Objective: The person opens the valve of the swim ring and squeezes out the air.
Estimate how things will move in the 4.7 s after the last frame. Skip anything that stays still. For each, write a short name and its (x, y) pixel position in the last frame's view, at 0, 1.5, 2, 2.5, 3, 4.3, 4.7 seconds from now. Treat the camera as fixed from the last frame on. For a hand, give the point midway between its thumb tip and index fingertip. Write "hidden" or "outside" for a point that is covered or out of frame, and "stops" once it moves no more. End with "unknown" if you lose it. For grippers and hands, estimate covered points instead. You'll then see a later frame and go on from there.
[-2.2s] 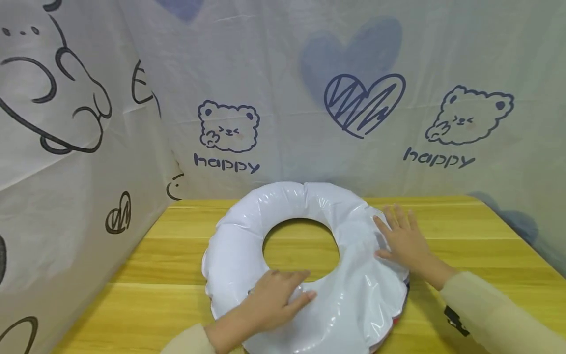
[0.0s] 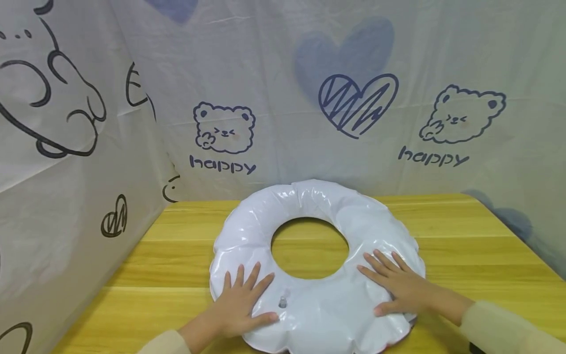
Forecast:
white inflatable swim ring: (315, 264) (328, 263) stops
left hand: (273, 287) (309, 297) (309, 294) (312, 295) (313, 294) (317, 301) (318, 291)
right hand: (358, 282) (375, 254) (357, 276) (356, 285) (348, 287) (344, 291) (337, 285)

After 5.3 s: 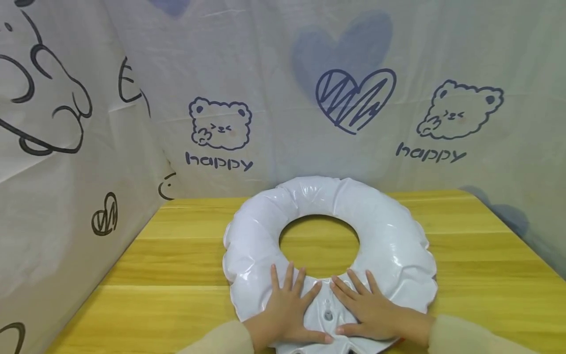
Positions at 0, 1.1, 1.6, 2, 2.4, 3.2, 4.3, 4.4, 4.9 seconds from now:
white inflatable swim ring: (325, 262) (315, 263) (311, 263) (313, 263) stops
left hand: (323, 302) (341, 307) (354, 306) (310, 282) (267, 249) (274, 261) (286, 277) (291, 285) (297, 297)
right hand: (329, 298) (356, 273) (368, 257) (360, 243) (312, 281) (290, 305) (290, 309) (292, 308) (301, 306)

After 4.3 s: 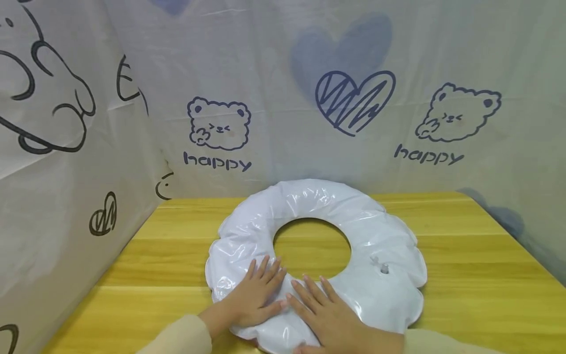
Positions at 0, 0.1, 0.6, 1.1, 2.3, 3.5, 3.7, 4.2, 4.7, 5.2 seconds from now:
left hand: (284, 279) (289, 286) (295, 299) (296, 300) (269, 265) (273, 268) (273, 267) (283, 279) (303, 288) (310, 301)
right hand: (288, 311) (290, 310) (300, 308) (300, 310) (333, 297) (331, 294) (333, 295) (360, 290) (332, 290) (321, 302)

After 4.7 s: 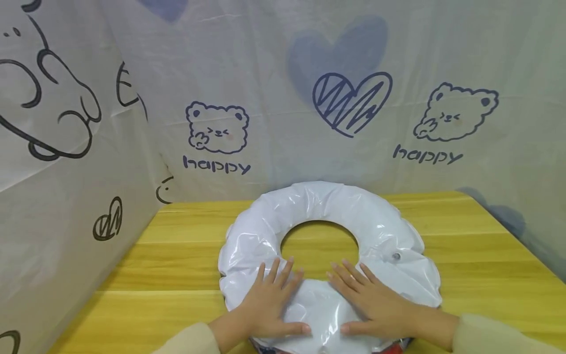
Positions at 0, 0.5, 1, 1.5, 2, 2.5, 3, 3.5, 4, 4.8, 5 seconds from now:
left hand: (303, 290) (310, 302) (311, 306) (309, 298) (280, 276) stops
right hand: (332, 291) (321, 304) (318, 308) (321, 305) (345, 293) (341, 292) (340, 293) (340, 293) (342, 290) (356, 275) (360, 272)

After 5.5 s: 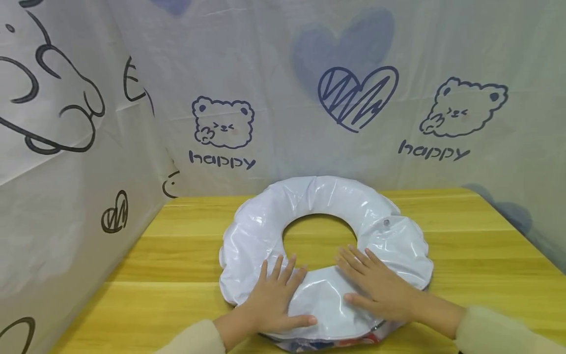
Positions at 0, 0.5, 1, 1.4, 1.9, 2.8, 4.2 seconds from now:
right hand: (336, 271) (326, 289) (323, 294) (324, 293) (347, 268) (352, 263) (347, 265)

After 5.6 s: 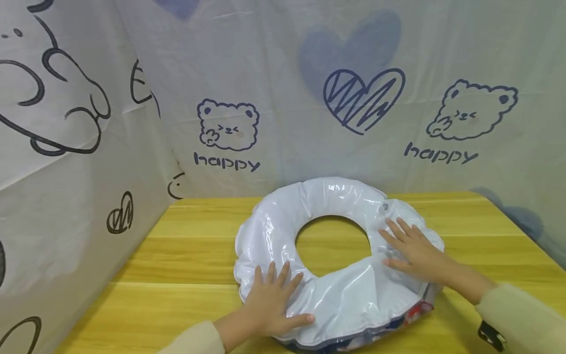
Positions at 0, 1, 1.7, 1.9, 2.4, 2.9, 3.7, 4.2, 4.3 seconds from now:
left hand: (303, 286) (294, 266) (298, 265) (299, 263) (295, 265) (289, 272) (290, 280) (302, 295) (305, 298)
right hand: (373, 244) (327, 307) unknown

